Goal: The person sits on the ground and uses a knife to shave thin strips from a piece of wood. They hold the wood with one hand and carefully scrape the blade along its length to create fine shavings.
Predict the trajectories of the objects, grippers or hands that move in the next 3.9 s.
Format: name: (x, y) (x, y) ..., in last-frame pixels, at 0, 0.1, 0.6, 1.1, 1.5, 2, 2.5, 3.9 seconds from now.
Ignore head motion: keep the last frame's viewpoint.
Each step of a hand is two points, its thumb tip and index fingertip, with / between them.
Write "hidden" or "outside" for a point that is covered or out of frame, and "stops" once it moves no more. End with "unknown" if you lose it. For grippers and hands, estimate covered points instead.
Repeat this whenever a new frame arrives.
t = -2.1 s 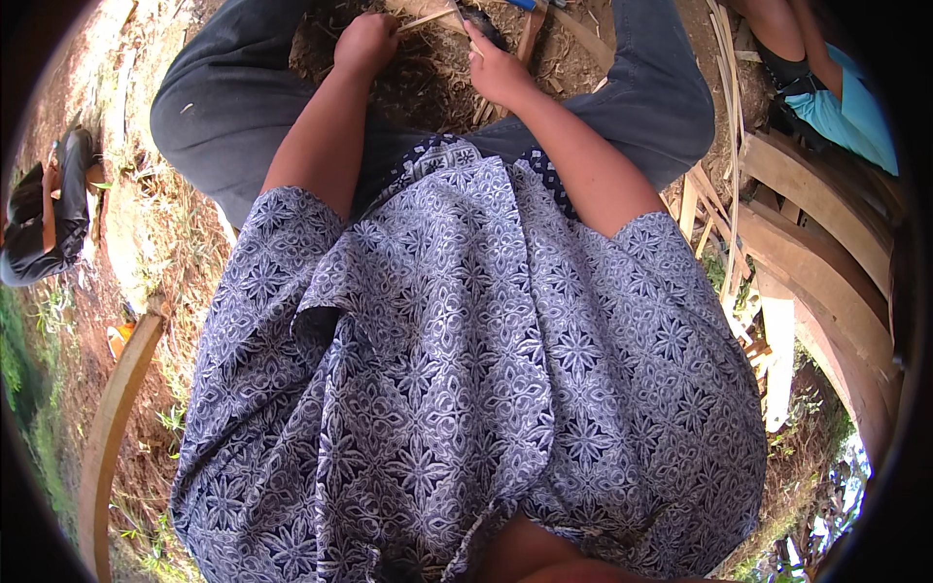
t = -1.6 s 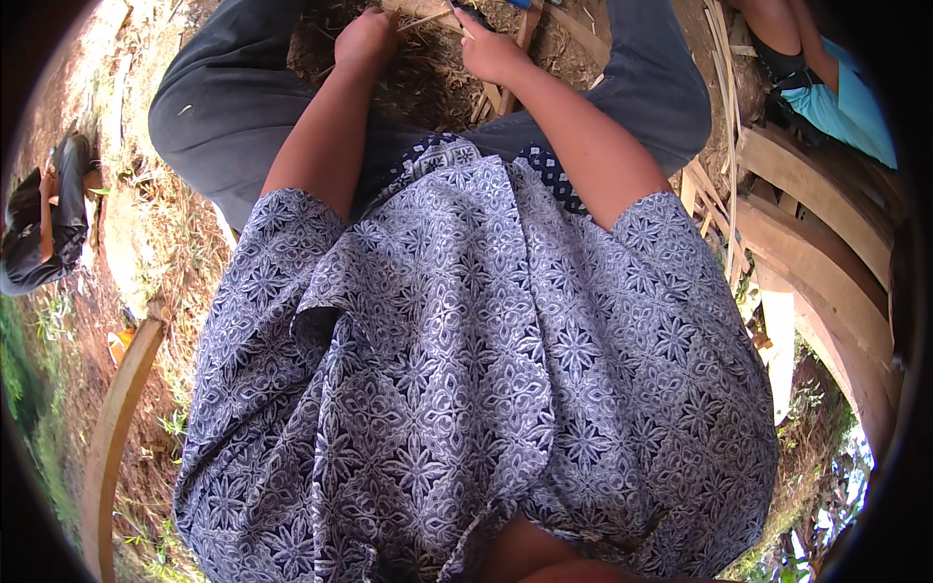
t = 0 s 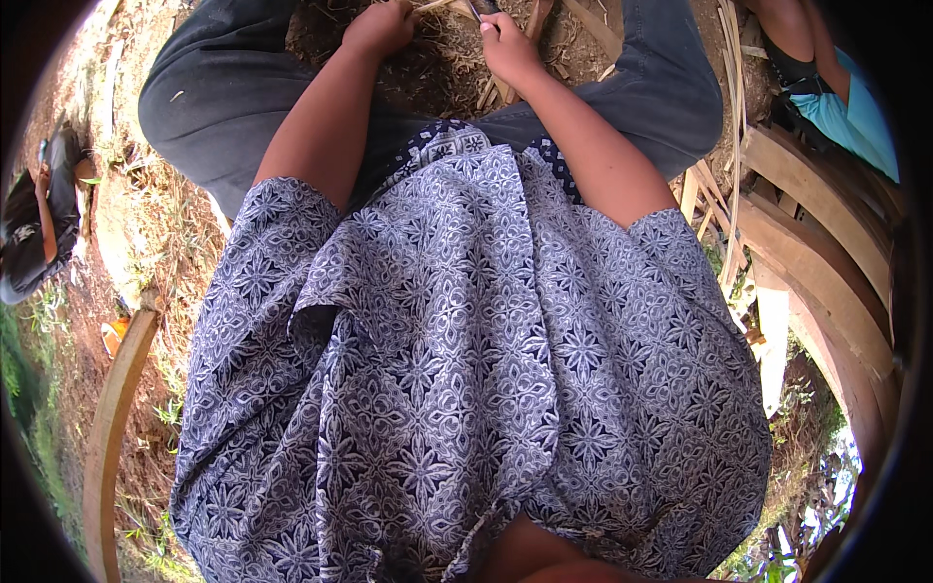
thin pale wooden stick: (427, 7) (428, 7) (428, 7) (433, 10) (442, 6) (454, 1) (458, 2) outside
curved knife with wooden handle: (477, 13) (477, 13) (479, 15) (484, 14) (494, 16) (491, 12) (491, 13) (518, 8)
left hand: (412, 17)/(402, 22) (413, 16)/(402, 21) (416, 15)/(402, 22) (422, 15)/(407, 23) (434, 14)/(417, 24) (433, 12)/(421, 16) (448, 9)/(445, 23) outside/(429, 3)
right hand: (484, 24)/(485, 18) (485, 25)/(486, 18) (487, 27)/(488, 20) (491, 26)/(495, 24) (495, 48)/(501, 46) (490, 42)/(502, 48) (498, 35)/(506, 35) (512, 7)/(514, 23)

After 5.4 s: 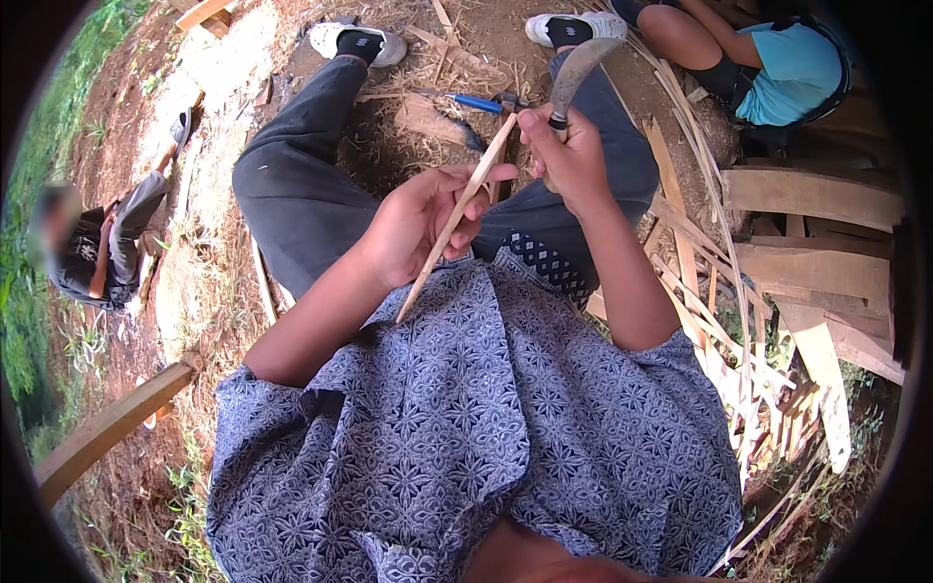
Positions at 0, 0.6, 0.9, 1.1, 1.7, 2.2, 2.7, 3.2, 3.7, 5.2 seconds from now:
thin pale wooden stick: (458, 214) (462, 186) (471, 174) (487, 148) (461, 115) (456, 125) (349, 147) (397, 140) (394, 163) (417, 144)
curved knife with wooden handle: (560, 112) (549, 121) (555, 115) (583, 104) (578, 102) (560, 106) (487, 165) (448, 137) (429, 153) hidden
blue-handled knife: (466, 99) (466, 99) (466, 99) (466, 99) (466, 99) (466, 99) (466, 99) (466, 99) (466, 99) (460, 74)
left hand: (461, 180)/(508, 173) (461, 168)/(486, 145) (454, 163)/(487, 156) (435, 187)/(455, 178) (376, 166)/(383, 156) (377, 173)/(382, 166) (260, 147)/(278, 151) (337, 78)/(348, 90) (384, 96)/(389, 102) (401, 169)/(403, 174)
right hand: (522, 117)/(524, 124) (518, 120)/(505, 114) (518, 110)/(510, 112) (551, 93)/(544, 96) (533, 95)/(536, 95) (532, 101)/(529, 115) (471, 167)/(473, 176) (432, 151)/(430, 154) (401, 182)/(407, 178) (491, 81)/(509, 63)

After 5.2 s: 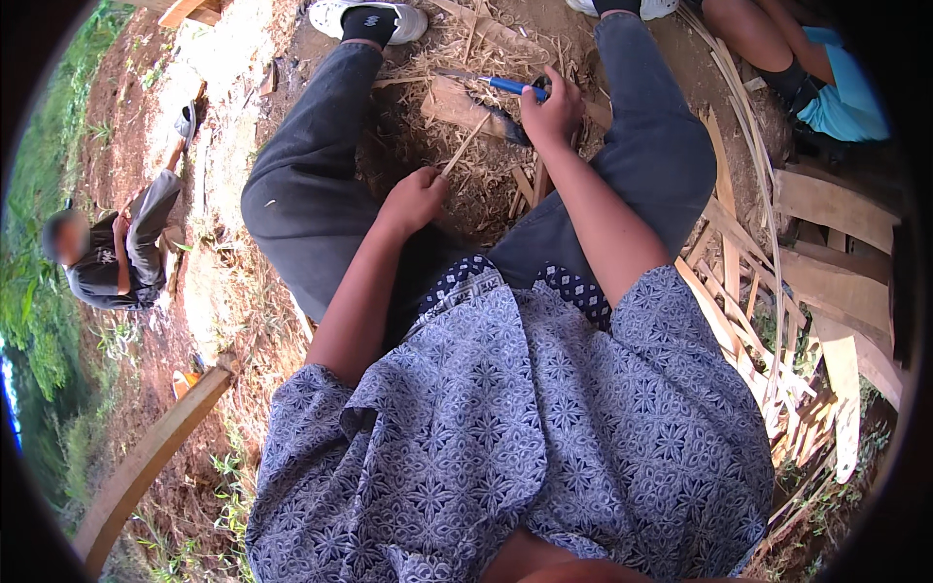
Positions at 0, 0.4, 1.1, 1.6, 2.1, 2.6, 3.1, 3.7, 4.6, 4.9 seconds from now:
thin pale wooden stick: (458, 153) (460, 151) (464, 139) (469, 122) (468, 122) (469, 128) (467, 130) (492, 146) (464, 119) (470, 119)
blue-handled knife: (500, 83) (490, 88) (523, 170) (514, 186) (519, 191) (522, 204) (517, 216) (519, 184) (506, 207) (505, 203)
left hand: (442, 179)/(444, 183) (446, 189)/(445, 198) (462, 170)/(475, 167) (469, 149)/(479, 151) (465, 147)/(477, 150) (467, 151)/(474, 159) (465, 154)/(472, 159) (480, 166)/(481, 175) (464, 143)/(466, 148) (473, 151)/(473, 158)
right hand: (531, 90)/(548, 71) (500, 94)/(485, 79) (500, 142)/(492, 123) (490, 155)/(482, 137) (483, 151)/(483, 144) (481, 156)/(479, 151) (480, 162)/(474, 158) (499, 128)/(498, 123) (476, 145)/(472, 139) (494, 127)/(496, 117)

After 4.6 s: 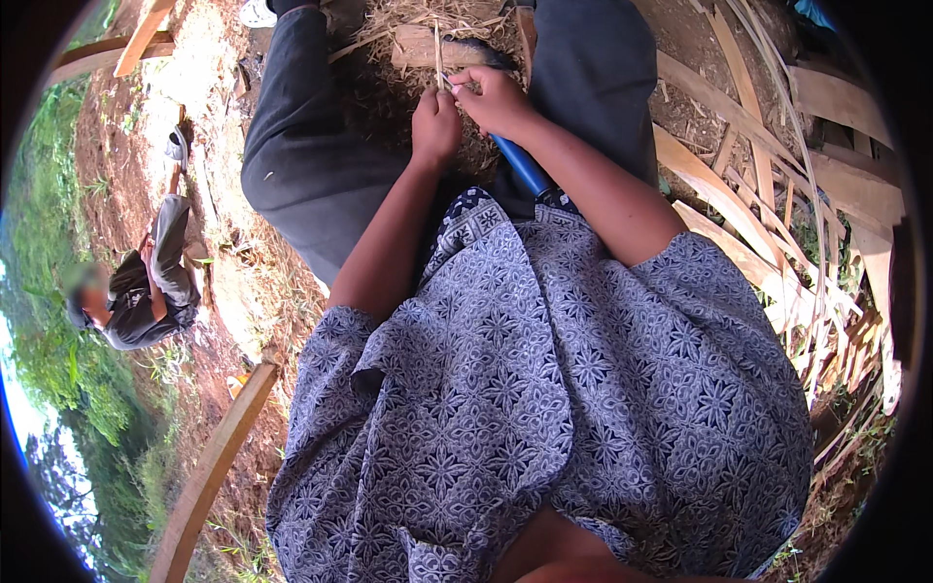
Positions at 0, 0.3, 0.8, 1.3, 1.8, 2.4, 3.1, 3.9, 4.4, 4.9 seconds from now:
thin pale wooden stick: (439, 66) (444, 64) (428, 61) (464, 73) (427, 60) (447, 36) (212, 28) hidden hidden hidden
blue-handled knife: (504, 143) (502, 139) (504, 142) (503, 108) (498, 139) (510, 119) hidden hidden outside outside
left hand: (445, 89)/(450, 93) (456, 94)/(460, 102) (433, 88)/(441, 96) (459, 102)/(463, 112) (431, 85)/(434, 94) (450, 74)/(448, 79) (244, 66)/(270, 58) unknown
right hand: (456, 88)/(452, 83) (470, 66)/(470, 55) (451, 87)/(446, 80) (471, 49)/(468, 43) (445, 86)/(441, 79) (464, 57)/(461, 46) unknown

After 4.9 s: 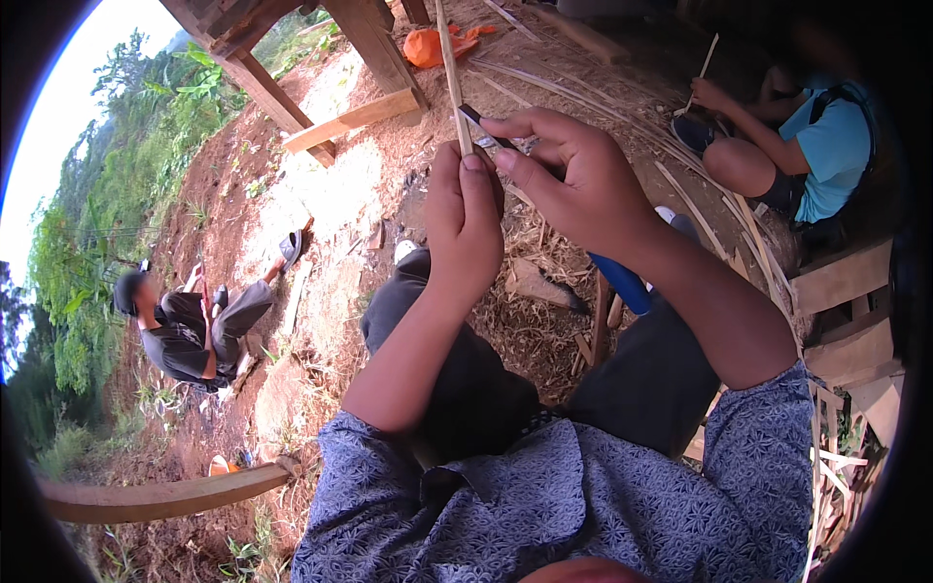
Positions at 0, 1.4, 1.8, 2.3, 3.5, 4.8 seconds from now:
thin pale wooden stick: (453, 85) (491, 94) (513, 101) (497, 99) (505, 106) (558, 126)
blue-handled knife: (583, 243) (615, 255) (669, 181) (618, 256) (628, 261) (639, 221)
left hand: (474, 152)/(493, 171) (507, 166)/(528, 182) (528, 176)/(542, 197) (517, 169)/(527, 185) (523, 172)/(536, 183) (557, 203)/(563, 209)
right hand: (507, 158)/(492, 133) (541, 160)/(525, 129) (648, 64)/(637, 42) (547, 171)/(533, 144) (560, 175)/(543, 147) (568, 143)/(574, 141)

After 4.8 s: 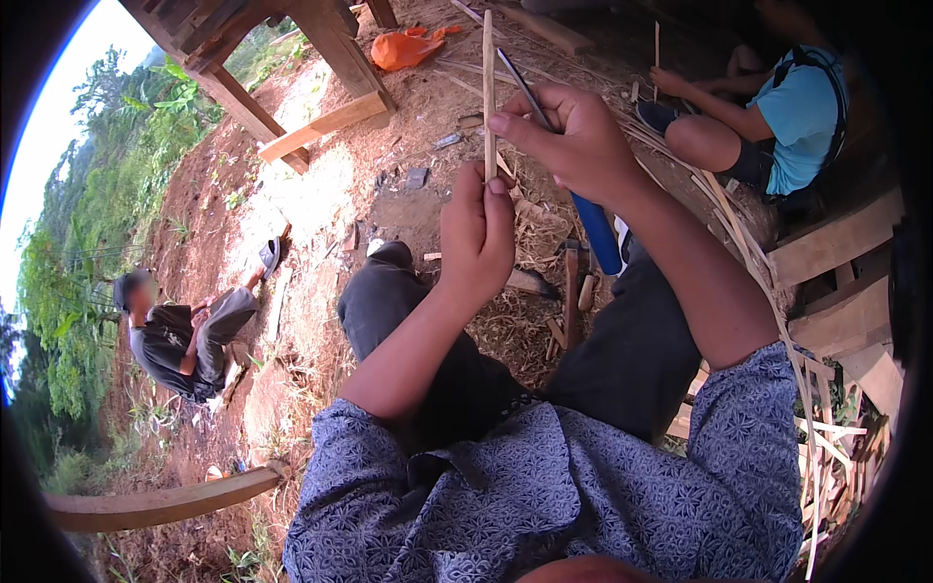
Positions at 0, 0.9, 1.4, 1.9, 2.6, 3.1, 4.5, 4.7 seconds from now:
thin pale wooden stick: (490, 109) (451, 102) (448, 103) (459, 99) (447, 110) stops
blue-handled knife: (576, 189) (586, 230) (569, 235) (568, 234) (576, 186) (564, 229) (565, 241) (564, 244)
left hand: (495, 180)/(504, 187) (460, 166)/(478, 175) (464, 167)/(481, 177) (475, 166)/(484, 177) (462, 169)/(477, 185) (462, 164)/(476, 177) (465, 166)/(482, 159) (466, 165)/(485, 171)
right hand: (498, 123)/(508, 121) (514, 140)/(502, 128) (492, 153)/(482, 135) (488, 147)/(489, 131) (507, 102)/(505, 81) (476, 149)/(474, 131) (487, 157)/(482, 144) (483, 156)/(482, 145)

